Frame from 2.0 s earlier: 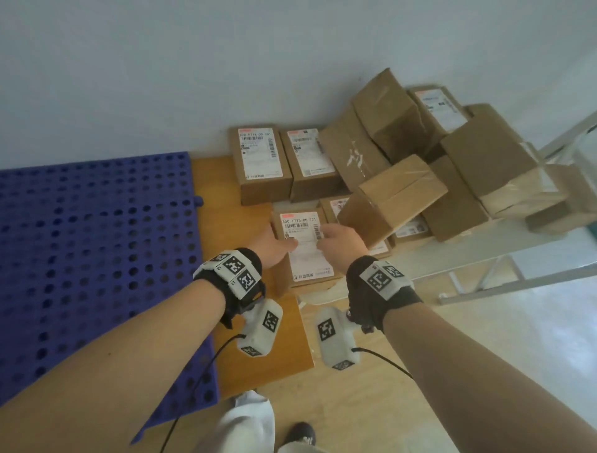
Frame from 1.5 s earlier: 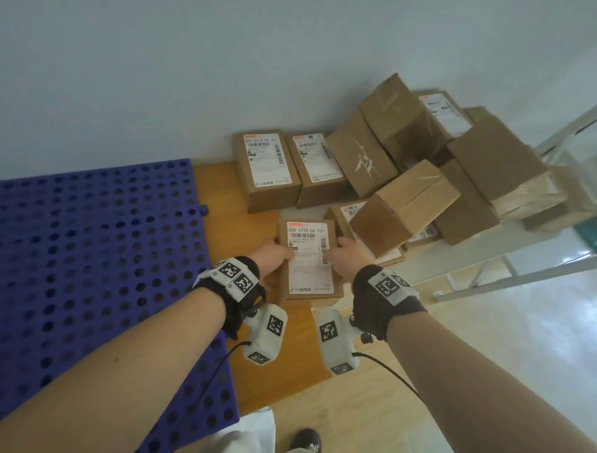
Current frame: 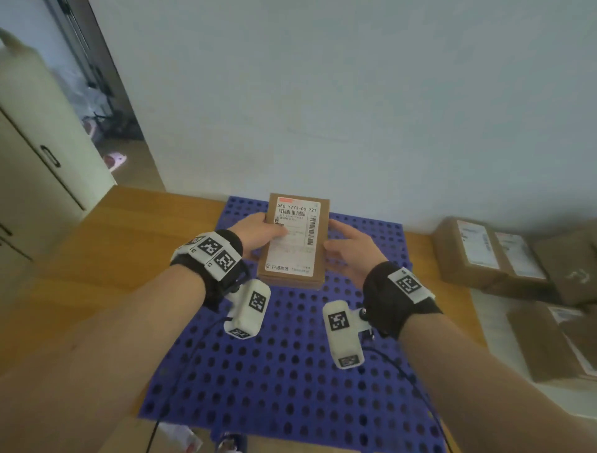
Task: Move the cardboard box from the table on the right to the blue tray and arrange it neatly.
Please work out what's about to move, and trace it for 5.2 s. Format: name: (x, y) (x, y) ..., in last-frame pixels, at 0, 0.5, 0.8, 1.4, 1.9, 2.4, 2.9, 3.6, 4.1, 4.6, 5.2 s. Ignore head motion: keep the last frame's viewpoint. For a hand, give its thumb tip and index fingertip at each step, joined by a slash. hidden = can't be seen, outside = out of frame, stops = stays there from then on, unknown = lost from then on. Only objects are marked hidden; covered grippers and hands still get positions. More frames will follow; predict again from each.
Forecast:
cardboard box with shipping label: (295, 240) (266, 235) (265, 238) stops
cardboard box with shipping label: (468, 252) (468, 252) (468, 252) (468, 252) (468, 252) (468, 252) (468, 252) (469, 251) (454, 252) (468, 239) (419, 225)
left hand: (286, 230)/(283, 226) (251, 228)/(253, 226) (249, 231)/(250, 222) (247, 234)/(243, 221) (289, 195)/(285, 172) (393, 208)/(397, 176) (495, 233)/(482, 204) (484, 239)/(460, 221) (465, 243)/(448, 240) (481, 228)/(465, 223) (431, 214)/(414, 204)
right hand: (326, 246)/(323, 222) (288, 233)/(292, 220) (284, 249)/(288, 228) (281, 252)/(286, 233) (333, 212)/(339, 195) (430, 225)/(434, 211) (511, 241)/(508, 225) (499, 239)/(496, 245) (485, 244)/(481, 247) (503, 235)/(500, 224) (453, 222)/(447, 206)

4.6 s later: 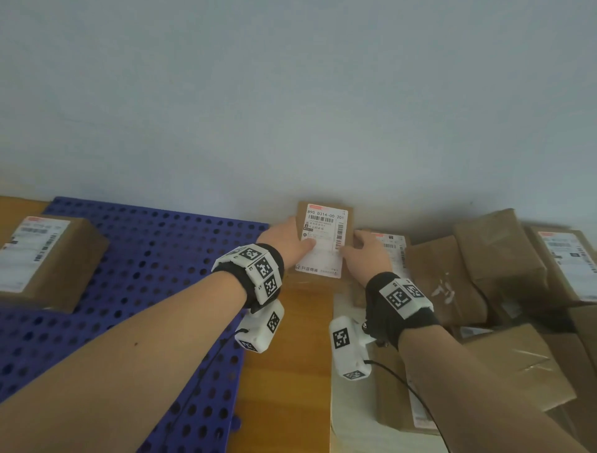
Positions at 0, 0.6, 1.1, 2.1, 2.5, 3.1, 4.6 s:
cardboard box with shipping label: (45, 262) (45, 262) (45, 262) (108, 261) (123, 262) (143, 261) (120, 227)
cardboard box with shipping label: (323, 245) (211, 241) (89, 239) (111, 270) (117, 269) (117, 267) (108, 258)
left hand: (314, 237)/(306, 228) (181, 234)/(181, 216) (40, 228)/(53, 221) (58, 257)/(45, 209) (51, 271)/(51, 218) (51, 274)/(57, 217) (337, 380)/(356, 313)
right hand: (344, 245)/(353, 227) (231, 241)/(241, 215) (99, 236)/(118, 211) (100, 271)/(144, 240) (106, 269)/(145, 246) (107, 272)/(146, 246) (381, 403)/(377, 346)

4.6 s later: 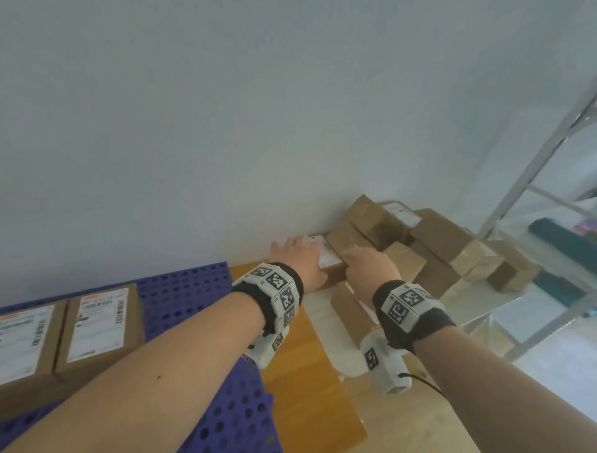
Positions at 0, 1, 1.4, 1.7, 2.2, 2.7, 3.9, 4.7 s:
cardboard box with shipping label: (403, 262) (421, 263) (411, 267) (409, 261) (399, 261) (351, 274) (167, 293) (168, 306)
left hand: (325, 271)/(319, 244) (414, 283)/(400, 247) (407, 275)/(385, 239) (407, 260)/(377, 236) (387, 252)/(369, 248) (334, 266)/(326, 274) (152, 289)/(149, 287) (123, 311)/(93, 284)
right hand: (348, 272)/(335, 258) (439, 262)/(426, 246) (427, 260)/(416, 243) (423, 252)/(424, 237) (402, 260)/(395, 262) (355, 283)/(345, 267) (193, 288)/(198, 268) (193, 300)/(196, 283)

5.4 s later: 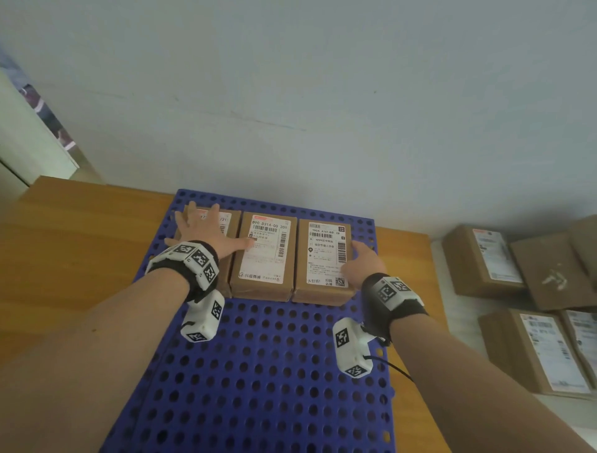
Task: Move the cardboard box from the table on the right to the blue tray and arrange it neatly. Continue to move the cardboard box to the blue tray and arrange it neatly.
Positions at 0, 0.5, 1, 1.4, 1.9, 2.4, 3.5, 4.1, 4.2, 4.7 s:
left hand: (252, 242)/(214, 203) (252, 249)/(222, 208) (315, 228)/(301, 190) (457, 277)/(460, 231) outside outside outside outside outside outside
right hand: (347, 263)/(351, 240) (353, 267)/(356, 241) (384, 243)/(378, 225) (481, 291)/(476, 263) outside outside outside outside outside outside

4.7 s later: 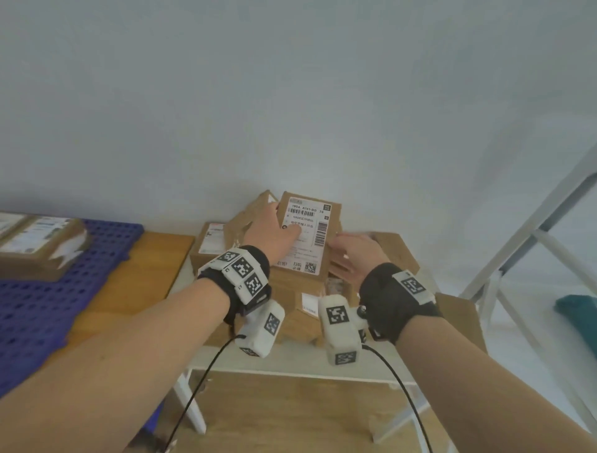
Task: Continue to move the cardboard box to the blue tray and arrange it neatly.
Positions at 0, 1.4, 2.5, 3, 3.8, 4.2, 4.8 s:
cardboard box with shipping label: (304, 243) outside outside outside outside stops
left hand: (297, 224)/(290, 211) outside outside outside outside outside outside/(35, 242)
right hand: (325, 243)/(327, 238) outside outside outside outside outside (11, 282)/(60, 275)

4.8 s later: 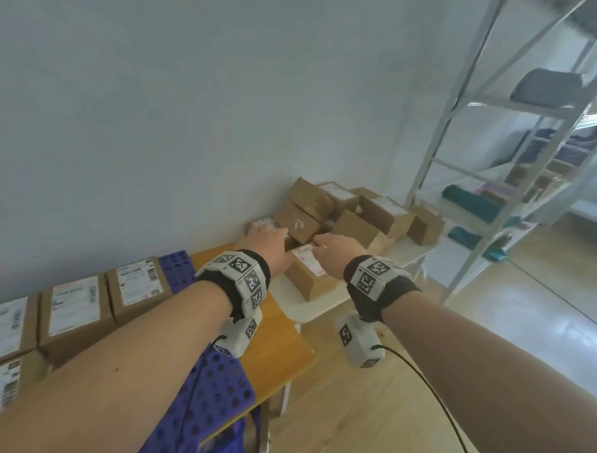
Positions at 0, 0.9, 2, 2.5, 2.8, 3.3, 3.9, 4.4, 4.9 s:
cardboard box with shipping label: (387, 215) (387, 215) (390, 211) (391, 210) (396, 192) (386, 184) (347, 227) (262, 320) (140, 357)
left hand: (291, 252)/(286, 229) (411, 211)/(399, 202) (380, 203)/(370, 206) (386, 199)/(376, 205) (391, 185)/(383, 190) (381, 174)/(370, 178) (342, 214)/(323, 219) (252, 311)/(222, 317) (110, 350)/(69, 366)
right hand: (313, 247)/(312, 243) (429, 212)/(421, 208) (393, 204)/(389, 202) (393, 203)/(388, 205) (397, 190)/(391, 188) (387, 178)/(376, 171) (352, 217)/(335, 206) (274, 299)/(256, 283) (154, 333)/(145, 328)

